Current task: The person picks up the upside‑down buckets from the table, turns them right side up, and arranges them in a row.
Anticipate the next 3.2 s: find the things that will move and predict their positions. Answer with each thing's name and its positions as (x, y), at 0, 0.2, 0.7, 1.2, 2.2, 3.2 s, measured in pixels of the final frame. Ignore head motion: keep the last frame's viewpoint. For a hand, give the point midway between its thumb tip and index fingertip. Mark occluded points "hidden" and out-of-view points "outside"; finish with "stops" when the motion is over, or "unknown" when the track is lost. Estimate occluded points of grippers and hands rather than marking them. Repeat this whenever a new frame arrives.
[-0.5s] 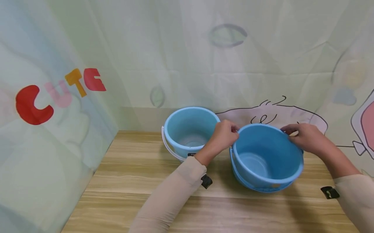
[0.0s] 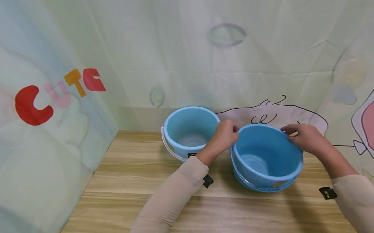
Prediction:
darker blue bucket with blue handle: (266, 158) (267, 158) (267, 158) (265, 158) (265, 156) (263, 147)
left hand: (232, 131) (232, 132) (234, 133) (235, 144) (234, 147) (231, 136)
right hand: (275, 133) (275, 133) (283, 133) (286, 145) (286, 147) (282, 138)

